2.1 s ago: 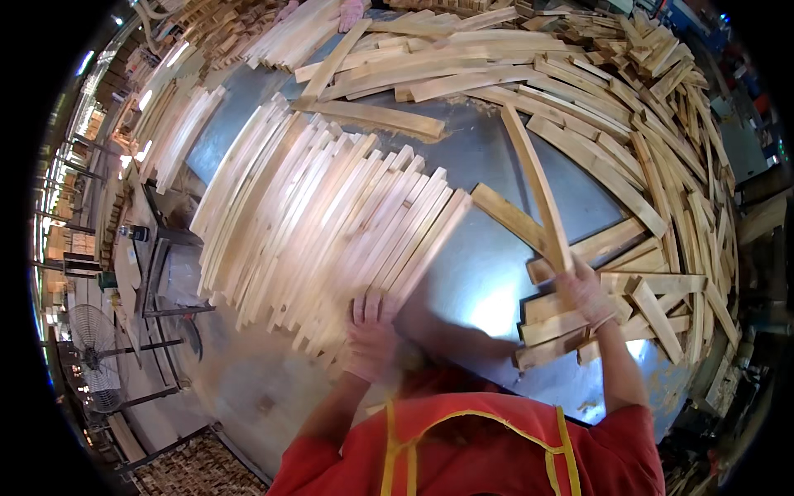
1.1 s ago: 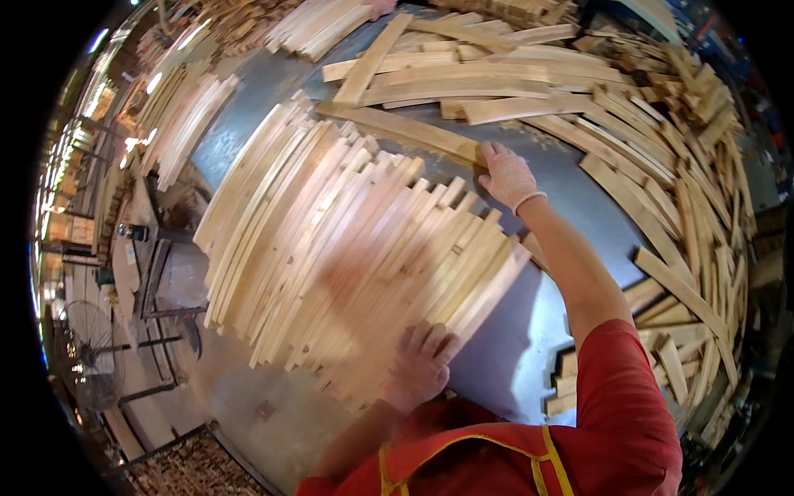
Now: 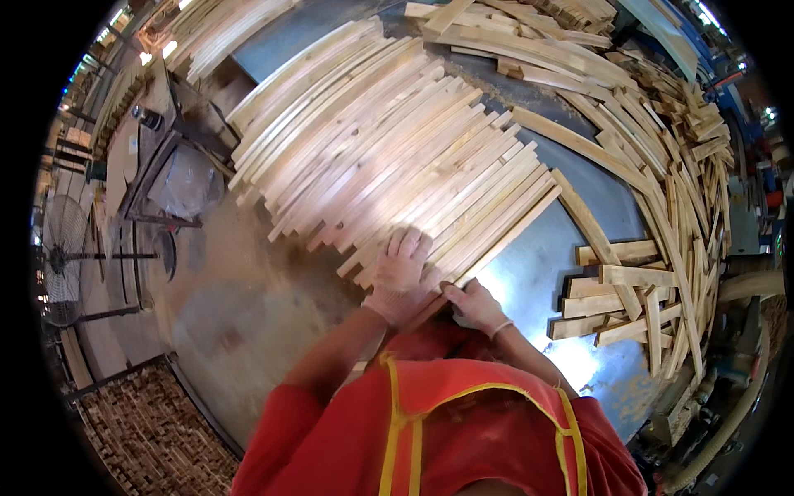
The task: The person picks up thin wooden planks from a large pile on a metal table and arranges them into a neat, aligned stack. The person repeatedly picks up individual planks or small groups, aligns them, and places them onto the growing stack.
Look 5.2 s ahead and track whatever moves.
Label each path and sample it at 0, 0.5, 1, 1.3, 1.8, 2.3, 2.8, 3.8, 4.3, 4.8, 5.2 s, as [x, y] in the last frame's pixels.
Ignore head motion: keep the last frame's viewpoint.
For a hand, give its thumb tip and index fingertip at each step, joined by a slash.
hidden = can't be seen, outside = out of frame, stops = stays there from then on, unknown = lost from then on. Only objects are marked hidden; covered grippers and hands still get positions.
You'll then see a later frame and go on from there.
thin wooden plank: [499, 247] [508, 222] [420, 126] [370, 111] hidden hidden hidden hidden hidden hidden hidden
bundle of aligned wooden planks: [471, 229] [464, 215] [388, 121] [342, 103] [369, 102] [383, 53] [355, 105] [325, 103] [336, 98] [328, 110] [337, 107]
left hand: [439, 273]/[435, 244] [460, 281]/[463, 270] [384, 200]/[390, 187] [271, 142]/[264, 127] [302, 168]/[305, 164] [357, 84]/[344, 77] [322, 115]/[334, 85] [290, 95]/[291, 73] [321, 63]/[316, 68] [257, 105]/[246, 83] [284, 210]/[291, 199]
right hand: [456, 290]/[469, 285] [482, 242]/[490, 242] [396, 148]/[397, 157] [354, 111]/[363, 117] [393, 110]/[411, 119] [390, 61]/[421, 59] [381, 143]/[405, 112] [390, 55]/[404, 41] [407, 88]/[424, 82] [336, 132]/[367, 127] [346, 129]/[380, 130]

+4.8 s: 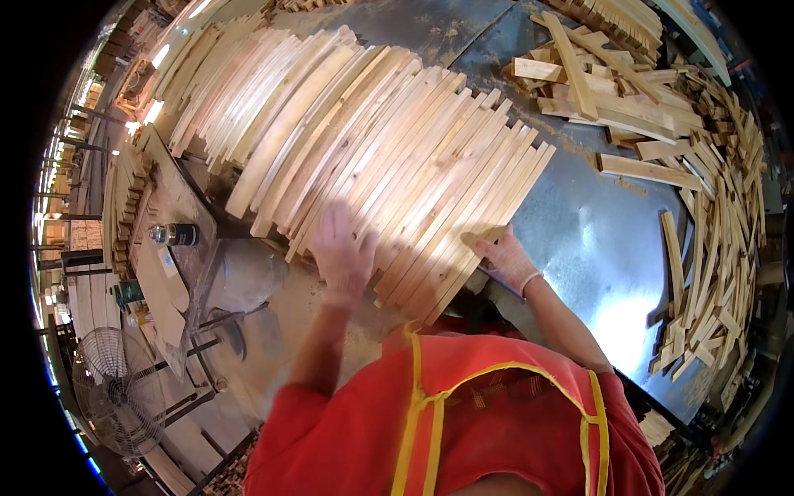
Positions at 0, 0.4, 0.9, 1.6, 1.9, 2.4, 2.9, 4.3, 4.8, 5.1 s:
bundle of aligned wooden planks: [469, 229] [488, 232] [512, 211] [451, 192] [435, 185] [435, 185] [435, 185] [435, 185] hidden hidden
thin wooden plank: [672, 263] [672, 263] [672, 263] [672, 263] [675, 254] [659, 268] [565, 239] [468, 181] [452, 177] hidden
thin wooden plank: hidden hidden hidden [736, 269] [736, 269] [736, 269] [736, 269] [563, 239] [486, 182] [488, 191]
left hand: [366, 230]/[338, 203] [443, 343]/[439, 325] [485, 239]/[455, 217] [413, 229]/[411, 190] [470, 241]/[476, 204] [553, 297]/[562, 264] [525, 290]/[529, 261] [428, 253]/[441, 230] [435, 245]/[440, 210] [444, 238]/[447, 201]
right hand: [472, 245]/[490, 222] [493, 249]/[511, 229] [506, 239]/[502, 229] [478, 206]/[476, 193] [657, 251]/[673, 247] [647, 269]/[657, 257] [567, 279]/[556, 276] [539, 245]/[538, 237] [484, 217]/[484, 193] [649, 269]/[660, 255]

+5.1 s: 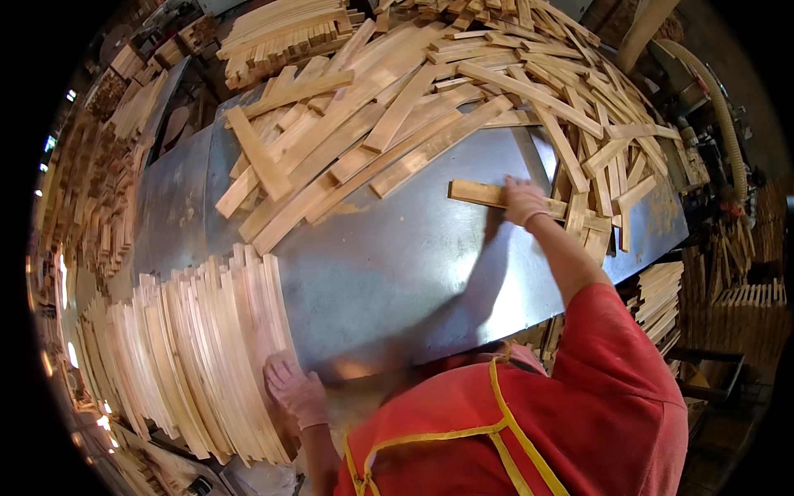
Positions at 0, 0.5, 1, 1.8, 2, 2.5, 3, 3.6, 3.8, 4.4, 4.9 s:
thin wooden plank: [515, 200] [379, 189] [360, 286] [283, 353] [281, 351] hidden hidden hidden hidden hidden hidden
thin wooden plank: [533, 99] [533, 99] [529, 121] [320, 333] [300, 335] hidden hidden hidden hidden hidden hidden
thin wooden plank: [556, 134] [556, 134] [556, 134] [556, 134] [556, 134] [542, 127] [465, 229] [368, 289] [326, 325] [286, 335] hidden
thin wooden plank: hidden hidden hidden hidden hidden [573, 149] [574, 160] [444, 254] [359, 308] [297, 332] [296, 346]
thin wooden plank: hidden hidden hidden hidden hidden [584, 112] [584, 112] [584, 112] [584, 112] [584, 112] [479, 215]
thin wooden plank: [440, 146] [440, 146] [440, 146] [440, 146] [440, 146] [440, 146] [440, 146] [440, 146] [440, 146] [440, 146] [407, 182]
left hand: [310, 374]/[284, 351] [444, 273]/[427, 259] [387, 340]/[381, 335] [287, 386]/[261, 371] [331, 353]/[325, 343] [218, 408]/[195, 395] [442, 318]/[417, 283] [381, 359]/[365, 339] [352, 371]/[338, 356] [316, 378]/[286, 362] [368, 264]/[340, 236]
right hand: [501, 210]/[499, 186] [408, 196]/[412, 167] [523, 173]/[523, 148] [358, 346]/[342, 326] [362, 382]/[344, 363] [519, 179]/[534, 161] [523, 175]/[536, 162] [449, 269]/[458, 241] [368, 330]/[374, 297] [432, 177]/[441, 159] [469, 226]/[466, 213]

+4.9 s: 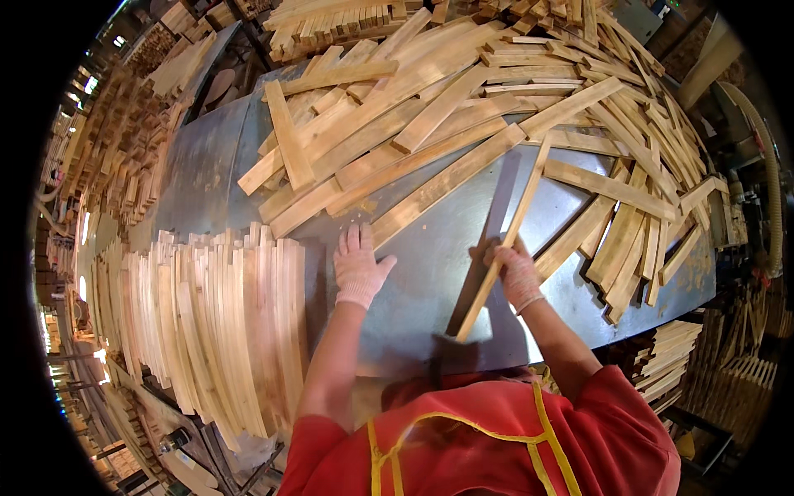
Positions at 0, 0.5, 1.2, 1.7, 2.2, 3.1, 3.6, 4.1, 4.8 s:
thin wooden plank: [509, 242] [389, 317] [310, 314] [310, 311] [310, 311] hidden hidden hidden hidden
thin wooden plank: [444, 186] [381, 305] [301, 309] hidden hidden hidden hidden hidden hidden
small bunch of wooden planks: [397, 165] [397, 165] [397, 165] [400, 162] [484, 242] [323, 305] [325, 296] [325, 296] hidden
thin wooden plank: hidden hidden hidden hidden hidden [450, 175] [388, 184] [436, 233] [348, 312]
thin wooden plank: hidden hidden hidden hidden hidden [540, 197] [540, 197] [540, 197] [498, 247]
left hand: [388, 262]/[364, 229] [374, 403]/[363, 386] [325, 337]/[294, 316] [320, 346]/[292, 321] [322, 337]/[298, 315] [352, 357]/[317, 332] [341, 356]/[320, 331] [343, 354]/[320, 330] [363, 341]/[336, 312]
right hand: [498, 247]/[498, 231] [386, 346]/[401, 320] [443, 157]/[444, 163] [442, 126]/[445, 129] [559, 189]/[547, 171] [342, 328]/[349, 307] [432, 177]/[429, 137] [450, 257]/[456, 234] [480, 271]/[492, 243]

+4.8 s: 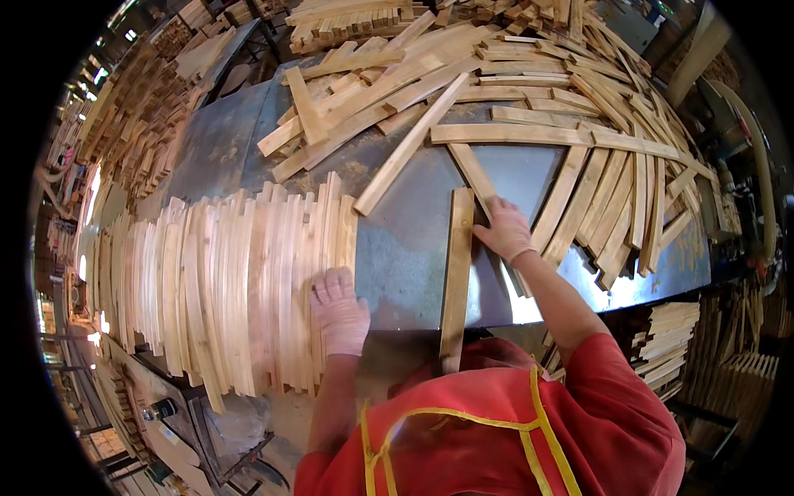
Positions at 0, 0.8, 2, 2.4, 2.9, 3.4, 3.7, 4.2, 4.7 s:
thin wooden plank: [457, 275] [457, 275] [414, 248] [409, 249] [403, 260] [360, 263] hidden hidden hidden
thin wooden plank: [488, 205] [494, 197] [354, 286] hidden hidden hidden hidden hidden hidden
thin wooden plank: [412, 143] [418, 152] [341, 287] hidden hidden hidden hidden hidden hidden
thin wooden plank: [511, 134] [511, 134] [511, 134] [425, 176] [398, 234] [373, 253] hidden hidden hidden
thin wooden plank: [556, 201] [556, 201] [556, 201] [556, 201] [556, 201] [565, 205] [508, 240] [462, 221] [356, 212]
thin wooden plank: [577, 208] [577, 208] [577, 208] [577, 208] [577, 208] [577, 208] [569, 212] [526, 233] [376, 268]
left hand: [358, 300]/[335, 268] [396, 221]/[385, 211] [441, 317]/[420, 285] [418, 312]/[401, 283] [408, 292]/[380, 260] [383, 307]/[363, 276] [461, 310]/[447, 273] [416, 301]/[414, 262] [348, 334]/[328, 299]
right hand: [472, 231]/[483, 207] [494, 231]/[501, 199] [427, 265]/[428, 243] [451, 186]/[447, 167] [421, 314]/[425, 299] [542, 245]/[557, 221] [552, 257]/[574, 233] [512, 281]/[509, 255] [384, 326]/[377, 309]

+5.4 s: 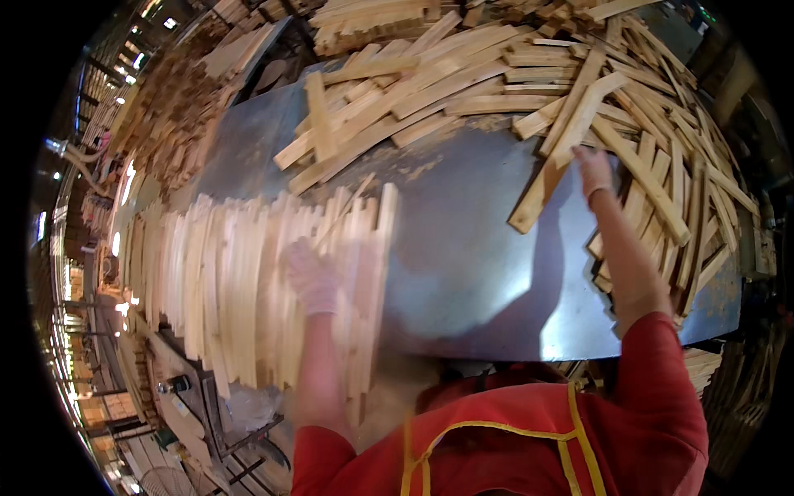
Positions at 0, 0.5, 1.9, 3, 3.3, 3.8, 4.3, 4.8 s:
thin wooden plank: [562, 151] [534, 212] [386, 268] [390, 271] [390, 271] hidden hidden hidden
thin wooden plank: hidden hidden [634, 231] [566, 272] [474, 258] [410, 282] [399, 271] [399, 271]
thin wooden plank: hidden hidden hidden [613, 269] [603, 251] [503, 294] [413, 276] [410, 281]
thin wooden plank: hidden [538, 184] [538, 184] [538, 184] [538, 184] [538, 184] [517, 181] [501, 198]
thin wooden plank: hidden hidden [717, 229] [717, 229] [717, 229] [717, 229] [717, 229] [595, 162]
left hand: [331, 255]/[309, 237] [232, 283]/[239, 270] [381, 330]/[361, 301] [408, 328]/[387, 298] [464, 333]/[443, 296] [415, 348]/[403, 323] [407, 348]/[387, 318] [493, 307]/[468, 269]
right hand: [576, 143]/[590, 144] [521, 222]/[522, 219] [614, 291]/[649, 268] [570, 286]/[576, 267] [590, 274]/[621, 248] [505, 291]/[508, 271] [467, 251]/[474, 219] [553, 181]/[570, 176]

